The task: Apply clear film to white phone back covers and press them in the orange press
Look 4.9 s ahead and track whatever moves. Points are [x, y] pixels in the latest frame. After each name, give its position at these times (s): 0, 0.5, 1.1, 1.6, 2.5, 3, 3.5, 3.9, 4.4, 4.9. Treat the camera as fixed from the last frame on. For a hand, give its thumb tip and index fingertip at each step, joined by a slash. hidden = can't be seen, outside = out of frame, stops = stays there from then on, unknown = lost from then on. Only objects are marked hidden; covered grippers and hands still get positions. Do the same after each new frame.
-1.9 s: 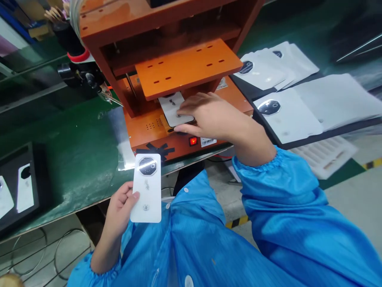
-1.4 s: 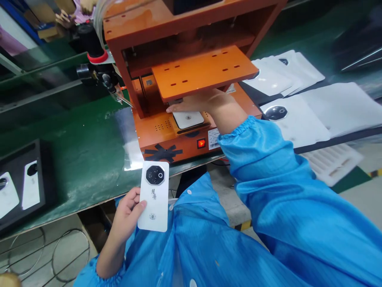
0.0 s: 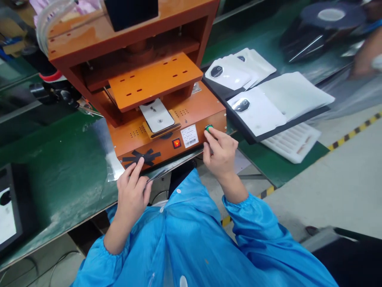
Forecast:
white phone back cover: hidden hidden [156, 188] [276, 93] hidden hidden hidden hidden hidden hidden
white phone back cover: [6, 215] [6, 215] [6, 215] [6, 215] [6, 215] [6, 215] [3, 215] [2, 215] [77, 192] [79, 195]
left hand: [149, 180]/[149, 182] [149, 180]/[148, 183] [149, 188]/[150, 190] [135, 189]/[132, 173] [117, 184]/[121, 184] [18, 219]/[19, 219] unknown
right hand: [206, 143]/[203, 131] [210, 142]/[209, 126] [203, 164]/[202, 153] [268, 110]/[255, 112] unknown

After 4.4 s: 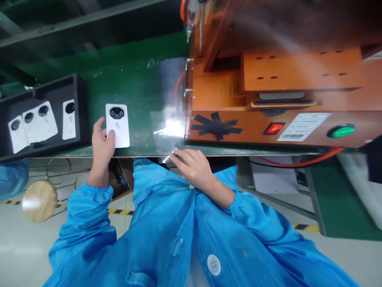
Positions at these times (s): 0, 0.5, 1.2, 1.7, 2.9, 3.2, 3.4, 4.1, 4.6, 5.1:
white phone back cover: [118, 125] [122, 128] [122, 128] [122, 128] [122, 128] [122, 128] [131, 138] [120, 142] [132, 139] [132, 139]
small clear film piece: hidden hidden [165, 130] [163, 131] [164, 156] [140, 125] [131, 121] [117, 139] [122, 126] [127, 129]
left hand: [111, 126]/[99, 117] [158, 145]/[152, 131] [161, 141]/[163, 141] [164, 141]/[164, 141] [167, 145]/[164, 131] [141, 156]/[127, 138] [146, 160]/[138, 148] [115, 150]/[119, 154] [145, 160]/[135, 146] [146, 159]/[134, 145]
right hand: [177, 159]/[168, 156] [178, 158]/[168, 151] [167, 143]/[165, 144] [169, 140]/[167, 141] [172, 156]/[173, 162] [140, 115]/[149, 120] [127, 117]/[136, 120] [122, 143]/[127, 147] [122, 124]/[129, 128] [128, 125]/[132, 128]

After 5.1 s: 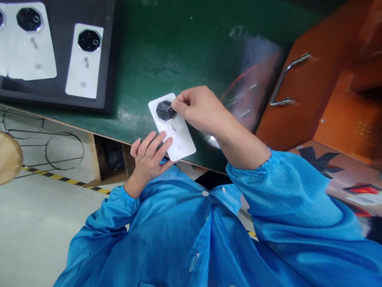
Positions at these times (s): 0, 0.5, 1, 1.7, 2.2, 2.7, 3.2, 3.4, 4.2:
white phone back cover: outside outside outside outside outside outside outside [312, 155] [235, 175]
white phone back cover: [172, 128] [172, 128] [172, 128] [171, 127] [191, 154] outside outside outside outside
left hand: [177, 159]/[172, 138] [178, 161]/[172, 139] [177, 161]/[171, 139] [176, 160]/[171, 139] [139, 159]/[145, 133] unknown
right hand: [171, 106]/[175, 112] [171, 103]/[176, 111] [170, 103]/[174, 110] [191, 123]/[185, 112] [197, 181]/[186, 171] outside outside outside outside

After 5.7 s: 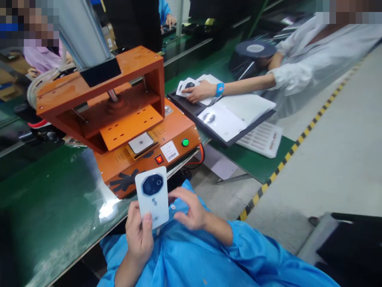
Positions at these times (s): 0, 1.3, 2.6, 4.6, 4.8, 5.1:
white phone back cover: [153, 198] [217, 93] [183, 98] hidden hidden hidden
white phone back cover: hidden hidden hidden hidden outside [52, 239]
left hand: [146, 213]/[155, 210] [108, 208]/[107, 206] [108, 208]/[108, 208] unknown
right hand: [173, 213]/[169, 200] [216, 111]/[218, 115] [190, 101]/[195, 96] [125, 228]/[117, 224] [128, 230]/[119, 225] [133, 221]/[123, 220]

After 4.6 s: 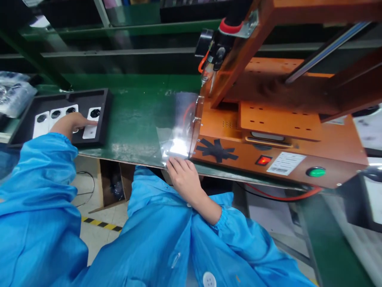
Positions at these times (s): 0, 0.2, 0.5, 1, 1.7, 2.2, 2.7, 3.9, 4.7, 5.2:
white phone back cover: hidden [85, 112] [126, 131] [157, 129] [157, 129] [157, 129] [157, 129] [157, 129] [143, 147] [145, 147]
small clear film piece: hidden hidden hidden hidden hidden hidden hidden [154, 151] [147, 137] [147, 137]
right hand: [169, 169]/[165, 161] [172, 173]/[169, 164] [178, 171]/[172, 164] [181, 176]/[175, 171] [166, 144]/[166, 149] [166, 137]/[164, 138] [171, 140]/[169, 147] [155, 152]/[159, 153] [149, 133]/[153, 137] [151, 133]/[153, 137]

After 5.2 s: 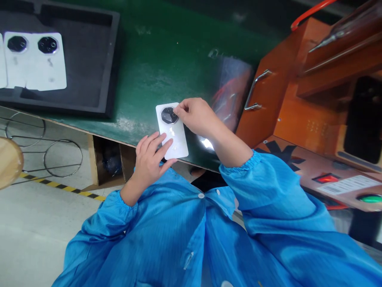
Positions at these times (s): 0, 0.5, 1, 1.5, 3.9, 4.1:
white phone back cover: [172, 132] [172, 131] [173, 131] [172, 143] [324, 122] hidden
left hand: [177, 160]/[172, 141] [177, 159]/[172, 141] [176, 159]/[172, 141] [155, 159]/[170, 153] unknown
right hand: [175, 110]/[179, 117] [176, 110]/[177, 116] [171, 110]/[176, 112] [176, 164]/[166, 150] outside outside

